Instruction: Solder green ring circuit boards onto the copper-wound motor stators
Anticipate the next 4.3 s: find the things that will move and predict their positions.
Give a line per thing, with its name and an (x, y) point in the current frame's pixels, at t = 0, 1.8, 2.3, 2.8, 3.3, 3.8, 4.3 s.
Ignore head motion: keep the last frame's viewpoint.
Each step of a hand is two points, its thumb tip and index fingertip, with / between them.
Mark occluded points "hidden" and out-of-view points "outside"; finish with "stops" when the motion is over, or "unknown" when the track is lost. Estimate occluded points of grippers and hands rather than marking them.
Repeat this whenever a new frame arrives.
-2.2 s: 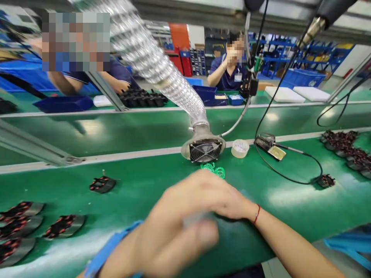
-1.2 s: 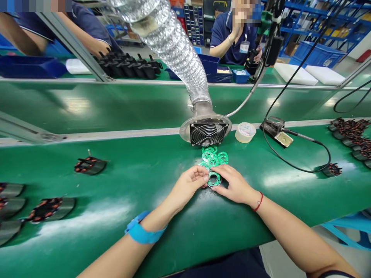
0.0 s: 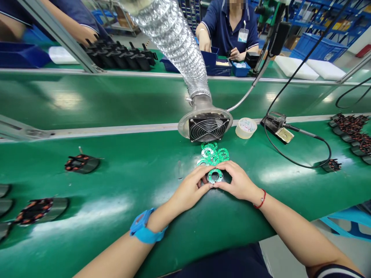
soldering iron: (292, 127) (292, 127) (292, 127) (287, 139) (278, 159) (256, 171) (256, 173)

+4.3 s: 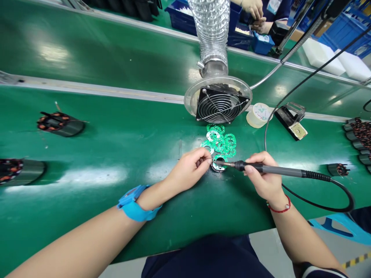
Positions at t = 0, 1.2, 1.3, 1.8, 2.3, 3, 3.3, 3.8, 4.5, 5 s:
soldering iron: (270, 169) (234, 173) (234, 176) (237, 181) (264, 181) (263, 180) (240, 175) (234, 178) (255, 176) (261, 179)
right hand: (244, 167)/(246, 164) (219, 174)/(220, 155) (218, 178)/(216, 159) (226, 175)/(219, 164) (243, 177)/(240, 168) (242, 175)/(240, 164) (226, 170)/(224, 152) (222, 174)/(219, 160) (238, 172)/(236, 157) (241, 176)/(239, 167)

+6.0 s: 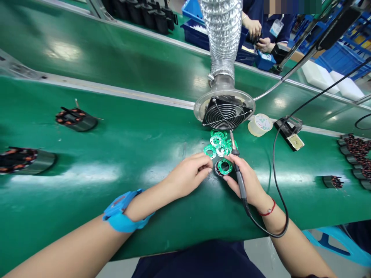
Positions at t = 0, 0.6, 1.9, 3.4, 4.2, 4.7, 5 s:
soldering iron: (239, 178) (235, 186) (265, 187) (264, 186) (266, 188) (236, 178) (239, 174)
left hand: (209, 169)/(209, 173) (213, 166)/(210, 171) (209, 163)/(206, 169) (209, 164)/(206, 170) (209, 162)/(205, 169) (208, 163)/(204, 170) (217, 178)/(217, 158)
right hand: (224, 177)/(227, 156) (226, 181)/(221, 166) (245, 181)/(243, 175) (245, 182)/(243, 173) (242, 180)/(241, 173) (222, 175)/(225, 156) (224, 172)/(230, 154)

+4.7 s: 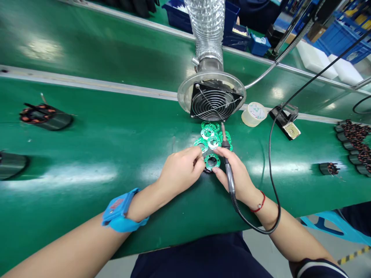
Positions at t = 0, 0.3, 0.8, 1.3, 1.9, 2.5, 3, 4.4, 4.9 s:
motor stator with green ring board: (212, 162) (210, 164) (212, 164) (212, 165) (216, 182) (216, 187) (209, 172) (216, 167) (217, 167)
soldering iron: (229, 171) (232, 167) (228, 175) (229, 175) (243, 196) (248, 206) (227, 187) (228, 177) (229, 177)
left hand: (199, 157)/(196, 164) (210, 172)/(210, 152) (212, 170)/(214, 155) (213, 172)/(215, 157) (211, 181)/(221, 172) (214, 187)/(219, 175) (206, 179)/(211, 164) (203, 163)/(209, 161) (206, 163)/(209, 166)
right hand: (214, 169)/(216, 149) (217, 166)/(222, 146) (216, 170)/(218, 155) (215, 171)/(222, 156) (231, 182)/(232, 173) (233, 193)/(240, 182) (211, 184)/(219, 163) (212, 174)/(220, 158) (211, 174)/(221, 158)

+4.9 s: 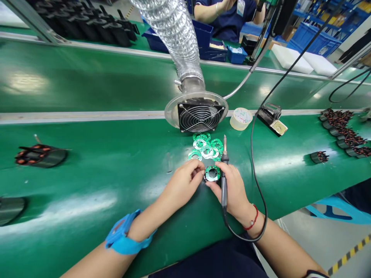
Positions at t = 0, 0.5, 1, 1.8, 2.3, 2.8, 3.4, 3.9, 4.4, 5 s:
motor stator with green ring board: (212, 175) (209, 178) (209, 179) (207, 185) (211, 184) (211, 181) (210, 179) (206, 178) (207, 181) (161, 146)
soldering iron: (224, 182) (224, 185) (237, 185) (234, 185) (230, 181) (233, 179) (230, 183) (232, 189) (237, 186) (251, 182)
left hand: (201, 173)/(204, 175) (206, 187)/(207, 170) (206, 188)/(213, 168) (204, 187)/(213, 173) (202, 186)/(215, 178) (202, 184)/(215, 175) (198, 186)/(219, 180) (205, 181)/(207, 167) (206, 184)/(210, 171) (171, 149)/(158, 137)
right hand: (207, 182)/(214, 166) (209, 183)/(215, 166) (220, 182)/(223, 167) (219, 180)/(222, 166) (218, 181)/(218, 166) (218, 181)/(220, 162) (218, 183)/(217, 166) (220, 182)/(224, 167) (224, 179)/(227, 165) (237, 173)/(239, 160)

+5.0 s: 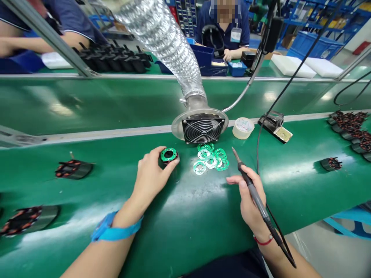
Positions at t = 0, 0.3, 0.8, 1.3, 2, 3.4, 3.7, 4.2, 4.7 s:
motor stator with green ring board: (169, 158) (161, 152) stops
soldering iron: (253, 192) (242, 181) (238, 166) (246, 161) (247, 160) (216, 184) (213, 186) (218, 178) (244, 192)
copper-wound motor stator: (32, 219) (32, 219) (32, 219) (32, 219) (123, 178) (187, 193) (183, 192) (187, 189) (192, 187)
copper-wound motor stator: hidden outside outside outside (122, 148) (135, 147) stops
copper-wound motor stator: hidden outside outside outside (117, 190) (107, 193) stops
left hand: (177, 160)/(166, 149) (181, 159)/(173, 147) (222, 162)/(218, 148) outside (116, 152)/(122, 148) (187, 200)/(192, 186) (184, 199)/(187, 185) (188, 197)/(196, 183) (195, 193)/(195, 177)
right hand: (240, 182)/(240, 169) (229, 175)/(228, 164) (227, 165)/(230, 152) (232, 163)/(237, 148) (235, 161)/(238, 148) (210, 188)/(204, 175) (212, 189)/(200, 177) (209, 179)/(208, 163) (228, 190)/(228, 187)

